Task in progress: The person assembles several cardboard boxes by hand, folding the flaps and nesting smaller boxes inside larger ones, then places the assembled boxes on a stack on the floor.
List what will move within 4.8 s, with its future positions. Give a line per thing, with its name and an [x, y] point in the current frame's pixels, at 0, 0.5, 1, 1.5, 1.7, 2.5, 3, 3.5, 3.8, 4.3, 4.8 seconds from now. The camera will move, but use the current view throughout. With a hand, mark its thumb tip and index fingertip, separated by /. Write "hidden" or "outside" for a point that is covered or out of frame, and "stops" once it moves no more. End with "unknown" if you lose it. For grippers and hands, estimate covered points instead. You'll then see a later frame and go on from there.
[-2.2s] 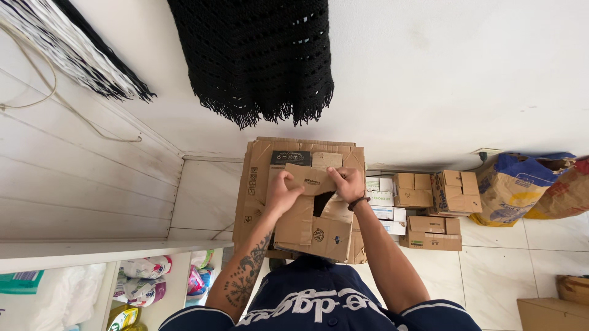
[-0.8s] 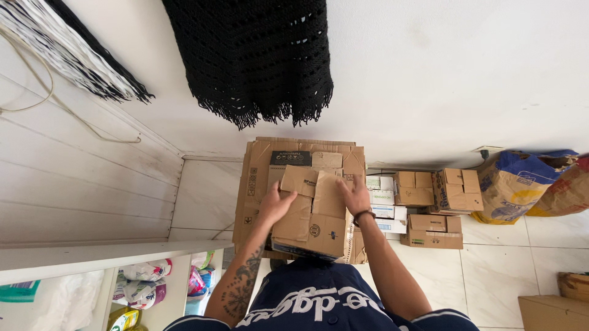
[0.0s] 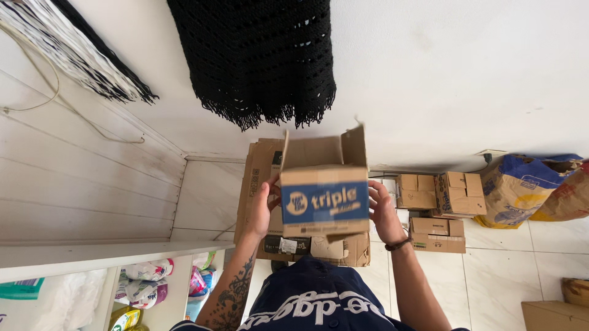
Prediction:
brown cardboard box with blue Triple logo: [324, 188] [317, 190] [317, 194] [317, 192] [316, 191] [311, 195] [308, 192] [318, 191] [317, 192] [321, 191] [322, 191]
left hand: [266, 182]/[280, 172] [283, 207]/[285, 198] [313, 213]/[284, 180] [289, 203]/[280, 189] [283, 201]/[277, 192] [288, 192]/[292, 172] [292, 170]/[293, 141] [312, 170]/[301, 148] [312, 182]/[312, 159] [320, 203]/[317, 184] [326, 217]/[324, 197]
right hand: [388, 196]/[363, 180] [329, 226]/[349, 195] [337, 223]/[348, 201] [318, 231]/[321, 199] [319, 227]/[326, 208] [328, 240]/[332, 240] [325, 244]/[332, 237] [322, 197]/[339, 183] [316, 186]/[331, 166] [319, 176]/[335, 161] [330, 173]/[339, 165]

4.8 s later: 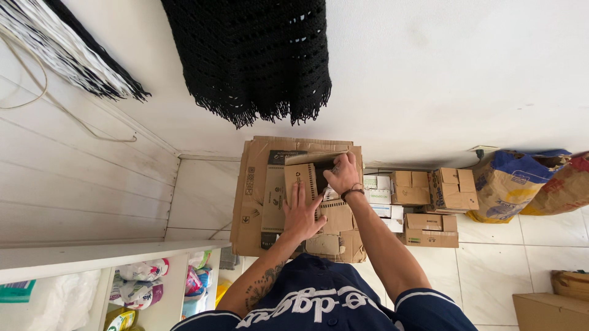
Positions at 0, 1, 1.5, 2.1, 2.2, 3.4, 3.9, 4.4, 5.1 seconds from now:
brown cardboard box with blue Triple logo: [319, 191] [321, 196] [322, 197] [321, 198] [322, 198] [388, 263] outside outside [582, 278]
left hand: [324, 217]/[321, 197] [324, 216]/[321, 193] [325, 219]/[313, 193] [318, 214]/[285, 188] [312, 212]/[291, 193] [368, 263]/[357, 236] [448, 330]/[444, 291] outside/[526, 293] [539, 241]/[525, 225]
right hand: [327, 173]/[336, 165] [337, 175]/[334, 174] [317, 183]/[324, 152] [333, 205]/[344, 194] [340, 212]/[342, 204] [406, 295]/[415, 275] outside outside outside

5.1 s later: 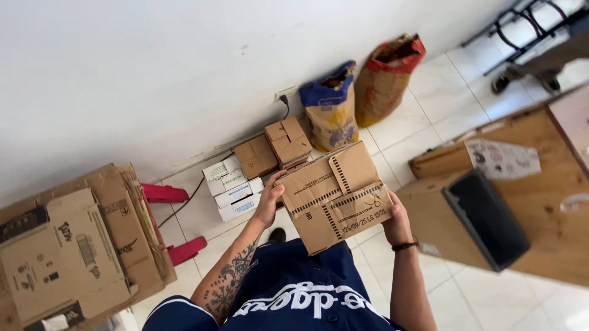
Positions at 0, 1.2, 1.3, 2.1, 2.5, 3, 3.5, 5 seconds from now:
brown cardboard box with blue Triple logo: [335, 197] [285, 123] [286, 125] [289, 133] [285, 134] stops
left hand: [284, 185]/[287, 169] [269, 145]/[272, 147] [269, 145]/[270, 145] [283, 145]/[274, 142] [275, 148]/[266, 147] [304, 156]/[292, 153] [306, 194]/[306, 183] outside
right hand: [396, 203]/[381, 185] [307, 119]/[300, 113] [307, 122]/[300, 116] [307, 130]/[301, 125] [320, 127]/[315, 123] [335, 147]/[322, 140] [336, 198]/[325, 199] [157, 266]/[160, 268]

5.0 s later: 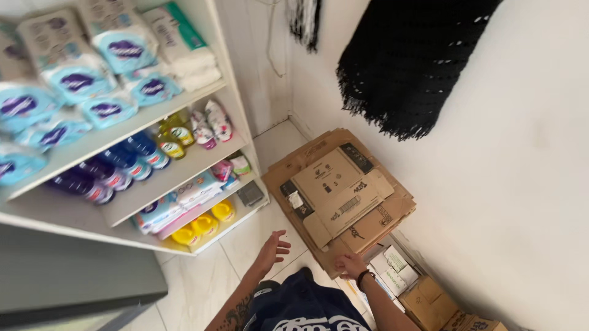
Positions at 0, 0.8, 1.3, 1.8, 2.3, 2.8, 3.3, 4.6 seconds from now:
narrow tan and black Tatin cardboard box: [335, 192] [335, 197] [341, 189] [358, 173] [357, 170] [358, 169] [363, 171] [360, 176]
left hand: [274, 231]/[287, 232] [320, 185]/[312, 173] [327, 184]/[321, 172] [323, 191]/[333, 173] [306, 175]/[339, 152] [361, 159]/[369, 164] [348, 148]/[362, 152] [358, 149]/[373, 155]
right hand: [337, 258]/[335, 260] [343, 225]/[358, 232] [354, 208]/[365, 226] [379, 205]/[396, 192] [349, 203]/[395, 194] [345, 193]/[361, 192] [380, 208]/[385, 200] [340, 215]/[345, 204]

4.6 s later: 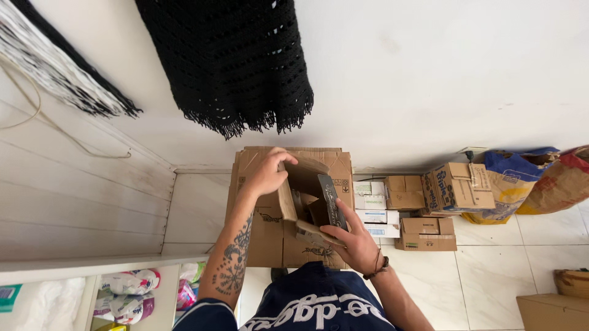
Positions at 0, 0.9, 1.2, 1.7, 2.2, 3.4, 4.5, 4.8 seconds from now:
narrow tan and black Tatin cardboard box: [311, 198] [309, 200] [308, 197] [304, 198] [301, 200] [305, 210] stops
left hand: [282, 173]/[297, 166] [279, 191]/[298, 162] [278, 186]/[297, 153] [300, 179]/[296, 164] [306, 201]/[296, 176] [295, 188]/[288, 179] [297, 197]/[301, 197] [304, 198]/[296, 179]
right hand: [328, 239]/[323, 228] [323, 233]/[321, 224] [330, 219]/[331, 207] [313, 211]/[322, 192] [300, 199]/[317, 185] [318, 190]/[320, 182] [325, 195]/[320, 191] [307, 198]/[314, 181]

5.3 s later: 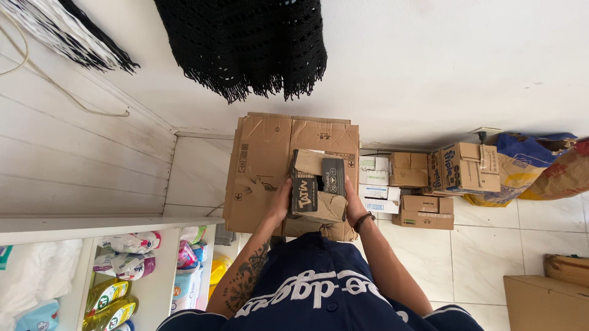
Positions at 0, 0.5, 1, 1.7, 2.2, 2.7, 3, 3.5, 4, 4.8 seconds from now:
narrow tan and black Tatin cardboard box: [318, 186] [323, 170] [317, 175] [319, 171] [320, 168] [319, 165] [320, 169] [320, 175] stops
left hand: [290, 175]/[290, 174] [284, 164]/[291, 152] [308, 178]/[289, 155] [305, 170]/[296, 144] [312, 175]/[303, 144] [313, 170]/[310, 151] [314, 166]/[310, 158] [318, 162]/[316, 141] [315, 160]/[314, 134] [320, 159]/[309, 156]
right hand: [347, 176]/[340, 180] [364, 168]/[357, 152] [332, 188]/[346, 162] [335, 219]/[323, 197] [321, 195]/[334, 181] [319, 166]/[338, 157] [323, 158]/[337, 147] [329, 161]/[329, 146] [327, 155]/[337, 146] [341, 162]/[342, 146]

